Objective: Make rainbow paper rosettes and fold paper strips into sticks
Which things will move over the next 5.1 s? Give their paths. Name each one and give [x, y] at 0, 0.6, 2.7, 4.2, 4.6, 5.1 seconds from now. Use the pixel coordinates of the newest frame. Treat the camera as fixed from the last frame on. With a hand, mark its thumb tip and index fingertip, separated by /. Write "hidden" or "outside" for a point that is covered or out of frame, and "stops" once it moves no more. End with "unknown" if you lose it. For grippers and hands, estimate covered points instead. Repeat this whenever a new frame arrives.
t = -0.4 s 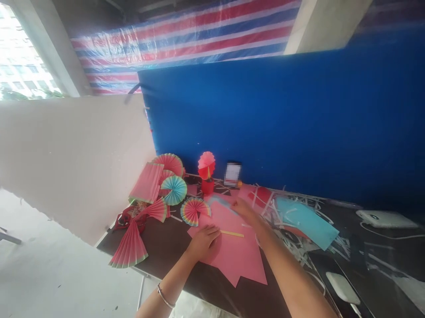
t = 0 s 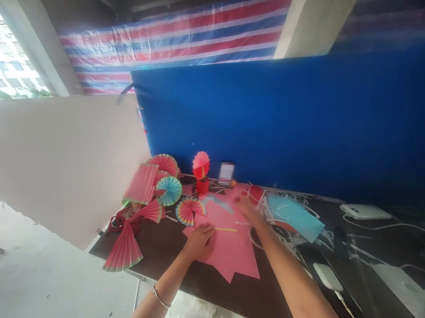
yellow folded paper stick: [222, 230] [222, 237] [190, 199] stops
light blue paper strip: [218, 202] hidden [220, 211] [222, 215] stops
left hand: [210, 237]/[218, 229] [206, 237]/[214, 234] [213, 216]/[212, 216] [209, 213]/[207, 215] [209, 212]/[207, 216] [210, 213]/[205, 211]

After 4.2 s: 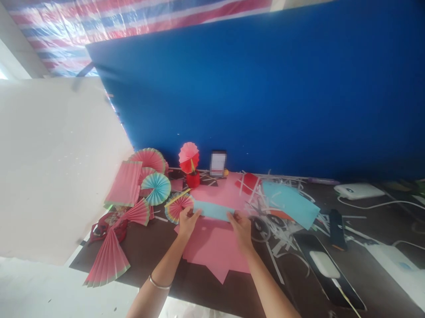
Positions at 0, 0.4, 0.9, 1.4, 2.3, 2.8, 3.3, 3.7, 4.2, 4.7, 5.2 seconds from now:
light blue paper strip: [214, 210] [214, 211] [214, 211] [216, 212] [217, 212] [217, 213] [222, 211] [221, 208] [219, 208] [215, 207] [212, 206]
left hand: [200, 209]/[199, 211] [201, 209]/[199, 212] [201, 210]/[196, 207] [203, 213]/[203, 210] [204, 214]/[204, 209] [205, 214]/[204, 210] [210, 217]/[210, 212] [210, 214]/[208, 210] [207, 212]/[205, 208] unknown
right hand: [228, 213]/[228, 215] [228, 213]/[230, 218] [228, 212]/[230, 218] [230, 212]/[231, 217] [231, 212]/[232, 217] [232, 212]/[232, 215] [216, 219]/[216, 217] [225, 213]/[225, 214] [233, 212]/[235, 215] [230, 213]/[231, 215] [230, 213]/[228, 212]

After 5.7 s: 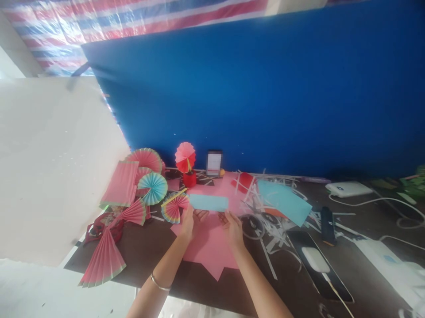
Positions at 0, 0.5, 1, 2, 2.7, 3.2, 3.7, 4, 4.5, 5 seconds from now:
light blue paper strip: [209, 203] [211, 209] stops
left hand: [191, 202]/[199, 199] [199, 209]/[196, 204] [195, 215]/[198, 208] [198, 208]/[197, 213] [199, 207]/[192, 215] [198, 209]/[193, 215] [197, 208]/[191, 217] [198, 208]/[190, 212] [198, 208]/[195, 205] [202, 212]/[199, 206]
right hand: [225, 210]/[224, 209] [225, 210]/[226, 213] [232, 215]/[229, 210] [229, 212]/[230, 212] [229, 211]/[230, 215] [230, 212]/[233, 217] [229, 212]/[231, 216] [229, 212]/[232, 217] [229, 212]/[231, 218] [228, 212]/[234, 210]

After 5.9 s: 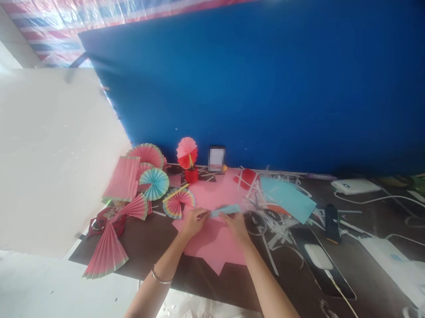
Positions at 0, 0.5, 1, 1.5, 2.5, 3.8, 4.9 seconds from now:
left hand: [208, 214]/[212, 214] [209, 214]/[212, 215] [209, 214]/[212, 215] [210, 216]/[212, 221] [207, 214]/[209, 217] [207, 215]/[207, 221] [208, 213]/[211, 218]
right hand: [220, 212]/[221, 205] [221, 210]/[222, 204] [221, 211]/[223, 205] [224, 209]/[223, 209] [227, 207]/[224, 209] [225, 208]/[223, 214] [216, 211]/[215, 215]

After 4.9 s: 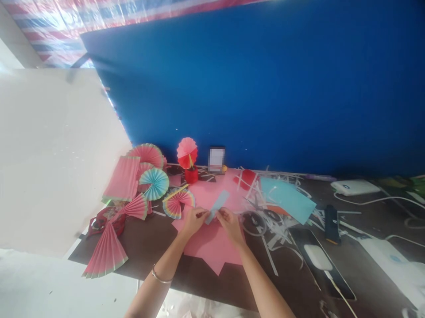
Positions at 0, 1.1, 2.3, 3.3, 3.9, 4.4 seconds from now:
light blue paper strip: [217, 207] [206, 205] [206, 206] [214, 210] stops
left hand: [208, 213]/[211, 218] [206, 209]/[206, 213] [199, 205]/[201, 209] [201, 209]/[203, 209] [197, 208]/[201, 207] [195, 206]/[199, 206]
right hand: [216, 212]/[215, 215] [214, 215]/[212, 217] [221, 212]/[220, 210] [229, 212]/[227, 212] [229, 212]/[228, 212] [229, 212]/[229, 215]

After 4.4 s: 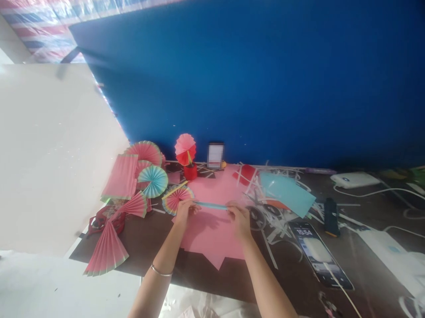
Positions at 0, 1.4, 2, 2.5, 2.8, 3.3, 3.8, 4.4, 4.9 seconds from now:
light blue paper strip: [212, 206] [209, 208] [210, 208] [210, 219] [209, 208] [213, 205] [212, 208] [208, 204] [208, 209]
left hand: [195, 203]/[198, 202] [213, 213]/[213, 212] [206, 207]/[205, 203] [207, 206]/[206, 204] [199, 201]/[198, 202] [199, 205]/[200, 201] [197, 208]/[199, 205] [200, 204]/[202, 207] [208, 210]/[211, 212]
right hand: [228, 208]/[228, 211] [216, 211]/[213, 211] [216, 212]/[212, 208] [211, 213]/[210, 213] [217, 212]/[216, 208] [223, 208]/[224, 212] [226, 209]/[221, 207] [223, 209]/[222, 209] [214, 214]/[213, 207]

